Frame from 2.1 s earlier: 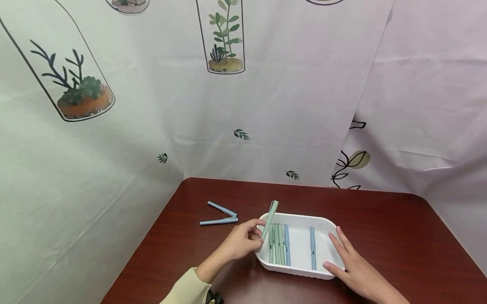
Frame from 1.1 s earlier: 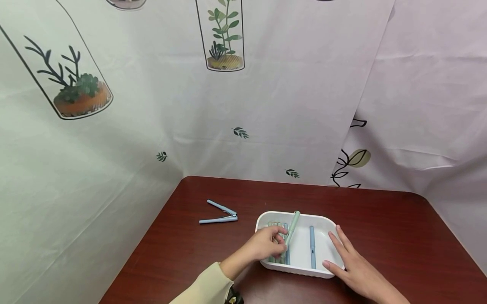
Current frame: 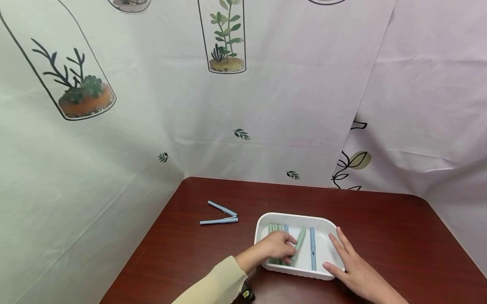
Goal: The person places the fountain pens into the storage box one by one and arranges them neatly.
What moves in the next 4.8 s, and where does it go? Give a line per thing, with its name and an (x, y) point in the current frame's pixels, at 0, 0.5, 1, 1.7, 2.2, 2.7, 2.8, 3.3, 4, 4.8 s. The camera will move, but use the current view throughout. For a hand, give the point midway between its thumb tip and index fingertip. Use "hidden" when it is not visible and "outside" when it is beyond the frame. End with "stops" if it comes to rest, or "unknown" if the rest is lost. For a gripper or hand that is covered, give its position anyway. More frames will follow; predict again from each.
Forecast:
mint green fountain pen: (299, 245) (303, 245) (308, 248) (312, 249) stops
left hand: (296, 254) (301, 256) (306, 259) (307, 262) unknown

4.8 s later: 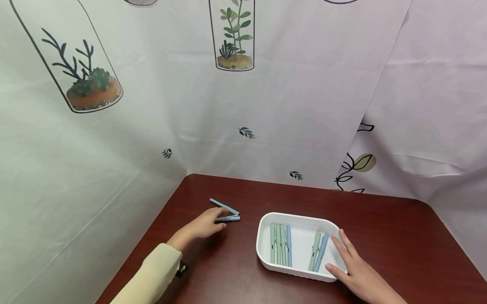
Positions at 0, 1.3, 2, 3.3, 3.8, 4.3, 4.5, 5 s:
light blue fountain pen: (222, 219) (222, 219) (222, 221) (252, 229) (266, 225) (281, 230) (285, 231) (293, 236)
left hand: (223, 220) (212, 221) (211, 227) (247, 238) (262, 236) (278, 239) (282, 240) (291, 247)

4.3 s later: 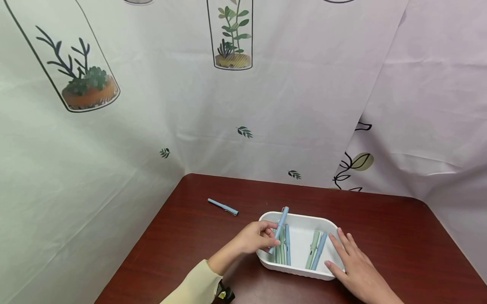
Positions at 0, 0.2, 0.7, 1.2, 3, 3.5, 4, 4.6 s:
light blue fountain pen: (279, 230) (283, 230) (292, 235) (299, 241) (307, 248) stops
left hand: (277, 238) (281, 240) (290, 246) (299, 253) (305, 259) (296, 249) (279, 234) (247, 220)

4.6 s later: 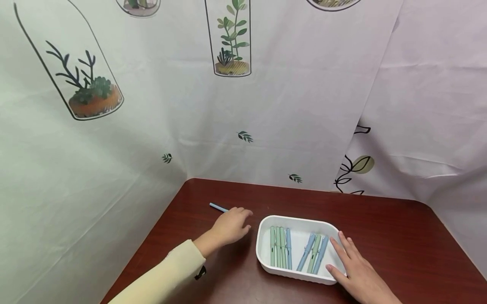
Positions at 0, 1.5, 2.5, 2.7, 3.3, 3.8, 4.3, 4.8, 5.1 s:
light blue fountain pen: (224, 209) (225, 210) (224, 213) (225, 210) (227, 204) (243, 211) (253, 217) (264, 227) (273, 233)
left hand: (248, 223) (221, 211) (220, 216) (220, 214) (221, 209) (235, 216) (250, 224) (262, 236) (269, 242)

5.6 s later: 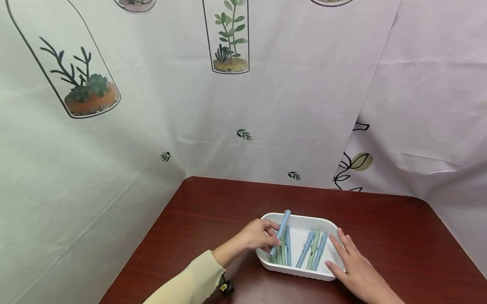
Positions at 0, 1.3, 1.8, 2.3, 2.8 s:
light blue fountain pen: (281, 232) (297, 239) (296, 243) (298, 244) (299, 246)
left hand: (279, 242) (296, 248) (296, 250) (296, 252) (291, 243)

